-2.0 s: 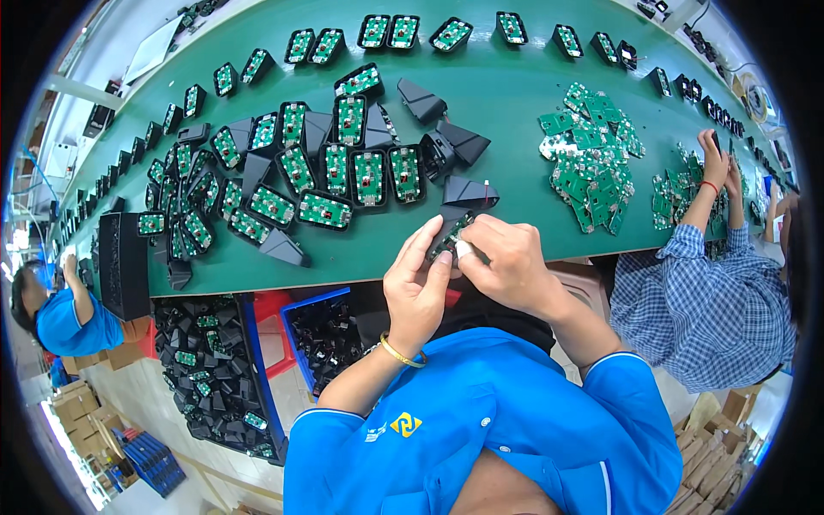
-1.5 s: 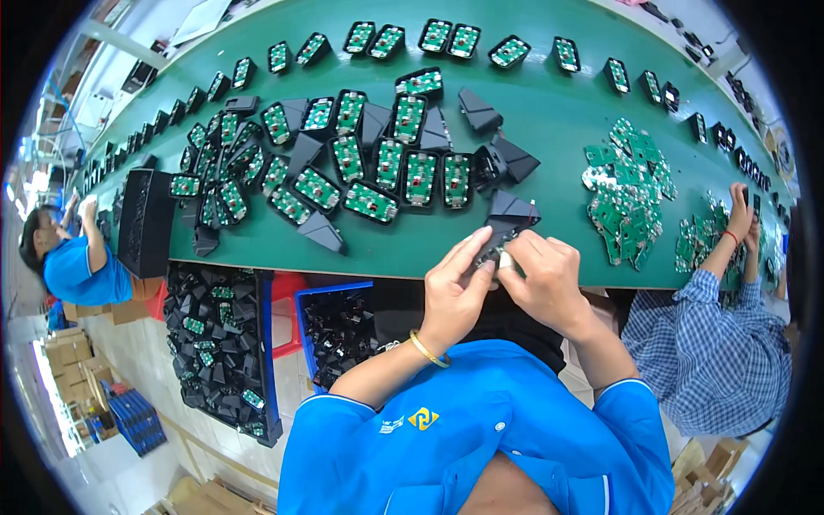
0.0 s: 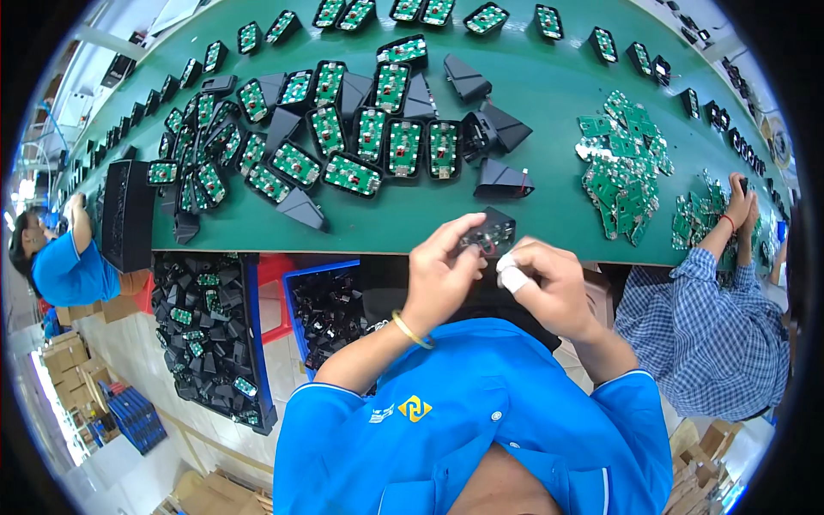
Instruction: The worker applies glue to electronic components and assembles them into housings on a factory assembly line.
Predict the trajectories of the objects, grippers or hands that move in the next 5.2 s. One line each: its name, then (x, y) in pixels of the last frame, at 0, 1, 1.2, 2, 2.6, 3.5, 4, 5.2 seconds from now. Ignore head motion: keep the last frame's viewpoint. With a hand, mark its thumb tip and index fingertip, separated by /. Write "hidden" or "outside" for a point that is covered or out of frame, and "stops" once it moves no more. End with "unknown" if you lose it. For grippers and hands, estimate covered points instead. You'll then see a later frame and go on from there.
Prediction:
black housing with green circuit board: (489, 233) (484, 253) (482, 255) (498, 255) (472, 246) (296, 115) (316, 97) (316, 97)
black housing with red wire: (502, 180) (502, 180) (502, 180) (502, 180) (502, 180) (502, 180) (502, 180) (502, 245)
left hand: (473, 257)/(481, 220) (489, 268)/(496, 233) (488, 268)/(495, 234) (484, 272)/(492, 235) (470, 261)/(474, 222) (280, 132)/(265, 111) (482, 252)/(472, 180) (484, 272)/(486, 227)
right hand: (507, 269)/(502, 257) (492, 270)/(500, 258) (492, 271)/(499, 258) (497, 264)/(494, 233) (487, 254)/(484, 240) (595, 138)/(592, 120) (523, 195)/(514, 165) (516, 261)/(518, 253)

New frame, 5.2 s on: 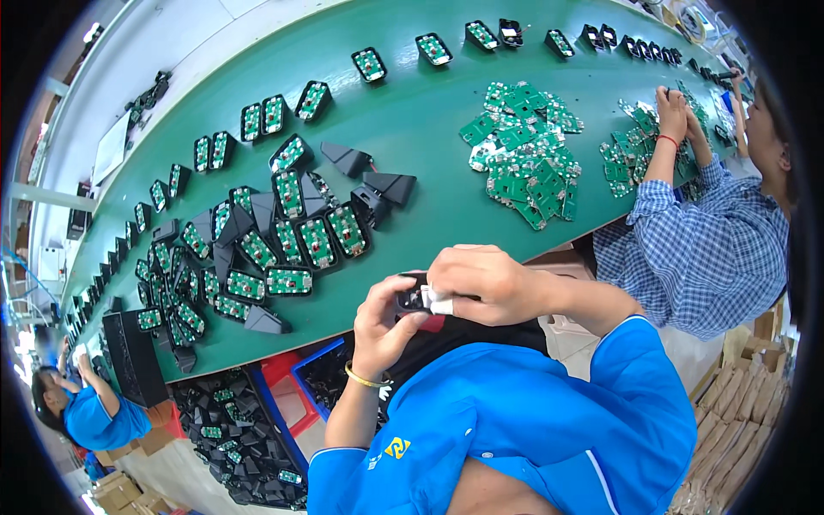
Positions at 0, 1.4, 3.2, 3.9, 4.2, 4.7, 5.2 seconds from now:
black housing with red wire: (416, 295) (409, 274) (414, 291) (420, 289) (413, 283) (410, 278) (407, 278)
green circuit board: hidden (446, 189) (418, 293) (421, 290) (411, 288) (413, 278) (405, 290)
left hand: (425, 317)/(410, 278) (411, 293)/(392, 258) (423, 311)/(408, 274) (415, 302)/(405, 271) (413, 298)/(404, 266) (406, 296)/(397, 265) (415, 302)/(401, 268)
right hand: (443, 299)/(437, 294) (474, 218)/(450, 208) (446, 281)/(427, 272) (437, 287)/(424, 274) (434, 286)/(424, 281) (436, 298)/(428, 294) (417, 293)/(409, 290)

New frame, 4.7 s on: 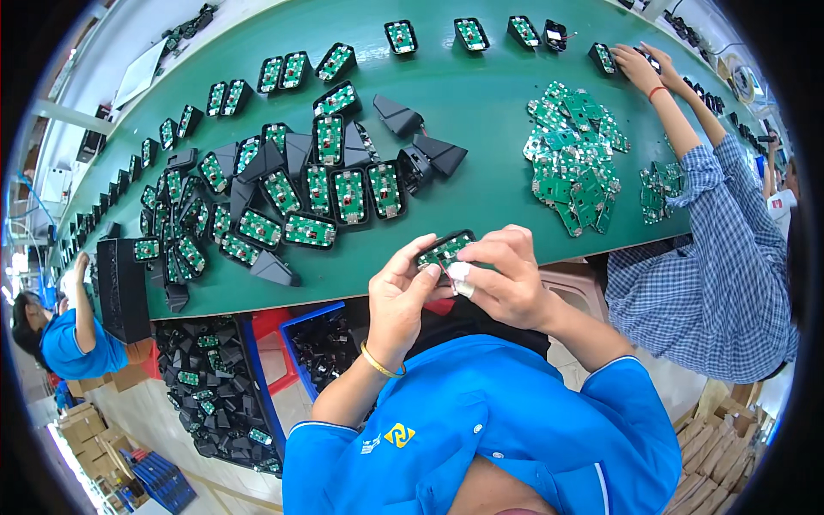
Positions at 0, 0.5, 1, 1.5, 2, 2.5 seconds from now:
left hand: (434, 271)/(430, 237) (442, 278)/(435, 241) (438, 276)/(428, 240) (442, 276)/(440, 243) (435, 266)/(433, 232) (439, 278)/(447, 240)
right hand: (465, 279)/(460, 273) (450, 269)/(444, 264) (466, 266)/(462, 259) (463, 263)/(463, 261) (462, 280)/(457, 273) (459, 276)/(446, 260)

